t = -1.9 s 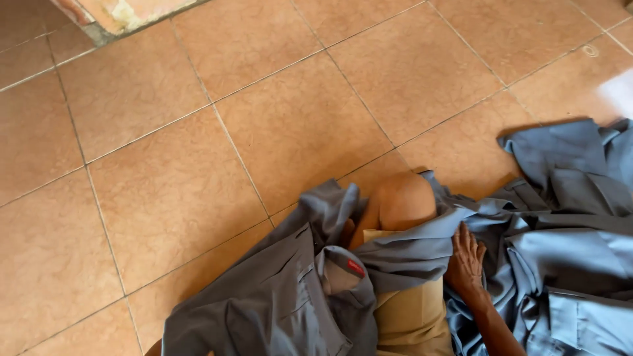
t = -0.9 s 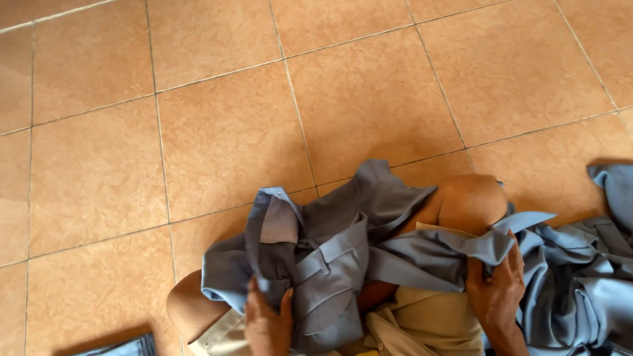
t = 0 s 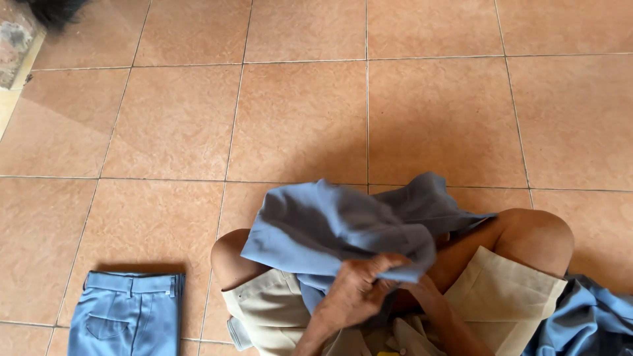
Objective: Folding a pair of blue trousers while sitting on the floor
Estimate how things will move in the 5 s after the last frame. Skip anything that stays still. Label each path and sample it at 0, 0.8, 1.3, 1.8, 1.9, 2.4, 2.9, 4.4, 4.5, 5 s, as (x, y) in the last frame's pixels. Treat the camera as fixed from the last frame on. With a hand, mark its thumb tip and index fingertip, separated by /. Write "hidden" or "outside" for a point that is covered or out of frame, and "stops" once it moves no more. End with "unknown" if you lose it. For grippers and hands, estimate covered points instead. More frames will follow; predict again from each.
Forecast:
blue trousers: (346, 225) (458, 173) (340, 141) (331, 149) (329, 153) (307, 148) (314, 159) (338, 189) (339, 193) (334, 209)
left hand: (390, 276)/(405, 258) (313, 237)/(303, 215) (283, 189)/(275, 162) (405, 226)/(410, 221) (368, 215)/(372, 210) (308, 208)/(296, 182) (355, 187)/(350, 189) (360, 220)/(350, 225) (374, 230)/(351, 218) (372, 278)/(356, 235)
right hand: (392, 230)/(416, 170) outside (470, 116)/(493, 104) (434, 172)/(444, 166) (436, 173)/(444, 168) (406, 183)/(403, 163) (407, 162)/(408, 168) (430, 259)/(444, 257) (444, 256)/(459, 264) (418, 277)/(414, 273)

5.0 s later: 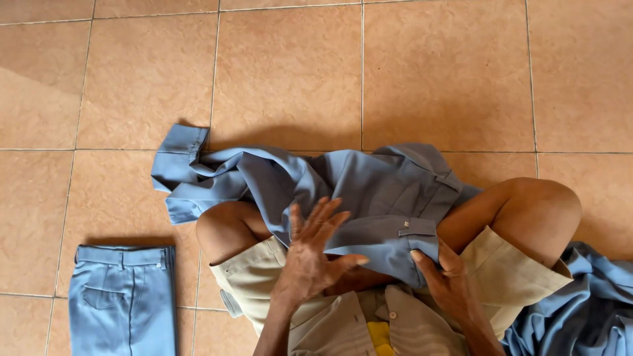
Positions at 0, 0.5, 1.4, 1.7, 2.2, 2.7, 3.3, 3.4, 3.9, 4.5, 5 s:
blue trousers: (326, 188) (292, 183) (293, 173) (287, 186) (289, 183) (318, 207) (323, 213) (325, 217) (320, 212) (315, 186) (500, 30)
left hand: (366, 263)/(349, 217) (322, 216)/(312, 199) (318, 183)/(313, 181) (267, 174)/(265, 178) (242, 166)/(237, 168) (395, 254)/(388, 239) (401, 267)/(399, 248) (414, 275)/(420, 256) (410, 296)/(408, 254) (443, 178)/(435, 159) outside
right hand: (415, 258)/(411, 253) (416, 242)/(427, 189) (408, 153)/(409, 118) (405, 174)/(411, 129) (399, 190)/(390, 171) (398, 301)/(401, 258) (412, 301)/(413, 298) (418, 304)/(416, 297) (422, 281)/(428, 252) (332, 205)/(355, 182) (579, 49)/(610, 2)

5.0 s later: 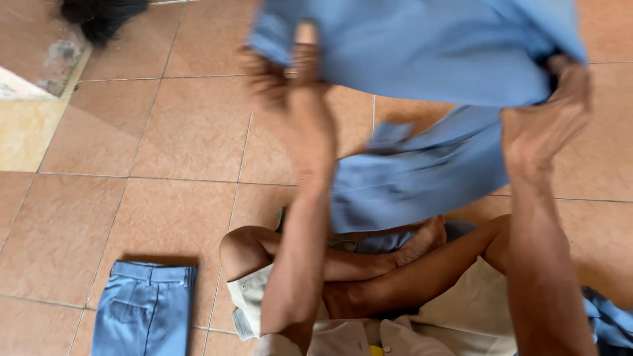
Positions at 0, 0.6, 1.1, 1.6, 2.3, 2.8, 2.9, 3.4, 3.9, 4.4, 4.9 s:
blue trousers: (445, 89) (394, 158) (398, 164) (397, 144) (402, 146) (369, 145) (364, 151) (329, 147) (329, 180) (322, 177) (310, 168)
left hand: (305, 38)/(290, 50) (258, 194)/(253, 200) (257, 201)/(254, 209) (258, 118)/(250, 133) (255, 113)/(247, 128) (193, 121)/(183, 130) (207, 120)/(204, 123) (157, 178)/(156, 185) (307, 206)/(293, 186) (314, 207)/(295, 186) (293, 193)/(274, 174)
right hand: (529, 104)/(542, 71) (443, 181)/(448, 176) (441, 199)/(466, 173) (397, 176)/(394, 171) (419, 184)/(421, 182) (445, 170)/(452, 168) (482, 153)/(481, 151) (414, 172)/(412, 172) (341, 217)/(341, 215) (469, 174)/(473, 174) (436, 150)/(460, 144)

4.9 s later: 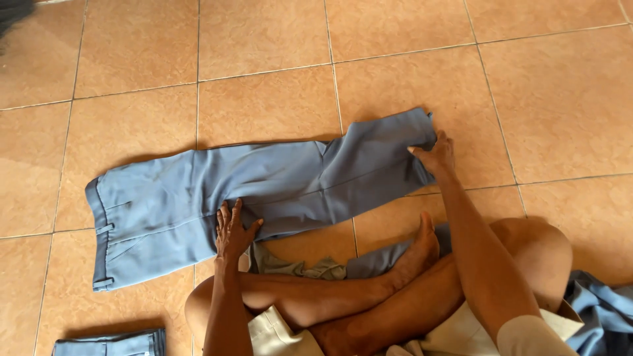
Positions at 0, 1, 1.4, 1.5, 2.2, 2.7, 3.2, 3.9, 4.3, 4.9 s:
blue trousers: (277, 188) (280, 191) (255, 192) (253, 190) (259, 190) (259, 195) (271, 195) (269, 193) (270, 197) (279, 188)
left hand: (262, 220)/(238, 200) (264, 221)/(239, 202) (305, 238)/(284, 212) (307, 240)/(287, 213) (306, 241)/(286, 211) (360, 225)/(322, 206) (338, 221)/(323, 205) (300, 201)/(307, 212) (299, 200)/(305, 208) (282, 196)/(289, 200)
right hand: (410, 149)/(433, 138) (421, 145)/(423, 140) (405, 162)/(426, 140) (393, 170)/(398, 153) (392, 164)/(394, 163) (382, 193)/(377, 164) (431, 188)/(435, 180) (405, 178)/(402, 171) (431, 187)/(444, 186) (456, 185)/(478, 167)

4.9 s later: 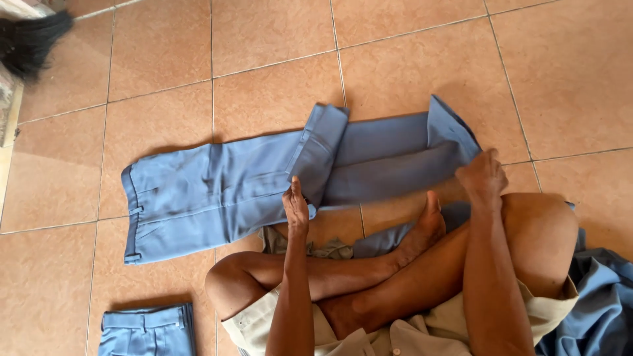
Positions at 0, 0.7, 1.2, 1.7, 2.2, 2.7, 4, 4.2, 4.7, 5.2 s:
blue trousers: (292, 173) (301, 178) (301, 178) (299, 177) (305, 175) (288, 178) (288, 182) (293, 179) (304, 173) (305, 166)
left hand: (295, 181)/(303, 185) (376, 215)/(374, 196) (338, 180)/(302, 183) (426, 191)/(433, 181) (328, 212)/(318, 202) (340, 218)/(326, 201) (342, 215)/(326, 198) (339, 216)/(326, 201) (328, 209)/(326, 207) (357, 222)/(337, 191)
right hand: (468, 163)/(491, 143) (401, 147)/(412, 157) (372, 164)/(377, 178) (470, 119)/(459, 137) (470, 138)/(477, 140) (420, 130)/(434, 124) (461, 154)/(495, 143) (467, 150)/(488, 143) (473, 140)/(488, 150) (499, 114)/(511, 113)

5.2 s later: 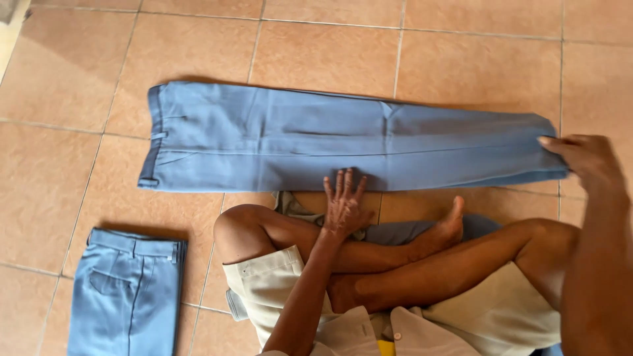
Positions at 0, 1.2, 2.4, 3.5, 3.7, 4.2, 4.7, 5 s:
blue trousers: (341, 141) (283, 128) (310, 142) (312, 143) (308, 143) (314, 142) (309, 146) (320, 139)
left hand: (375, 211)/(364, 176) (294, 155)/(283, 156) (311, 175)/(305, 173) (314, 176)/(308, 174) (314, 176)/(307, 172) (314, 175)/(307, 169) (251, 167)/(222, 181) (216, 167)/(206, 190)
right hand: (544, 144)/(554, 147) (406, 149)/(421, 152) (429, 158)/(435, 165) (433, 155)/(441, 165) (428, 150)/(455, 144) (427, 152)/(450, 152) (348, 153)/(364, 127) (311, 161)/(318, 132)

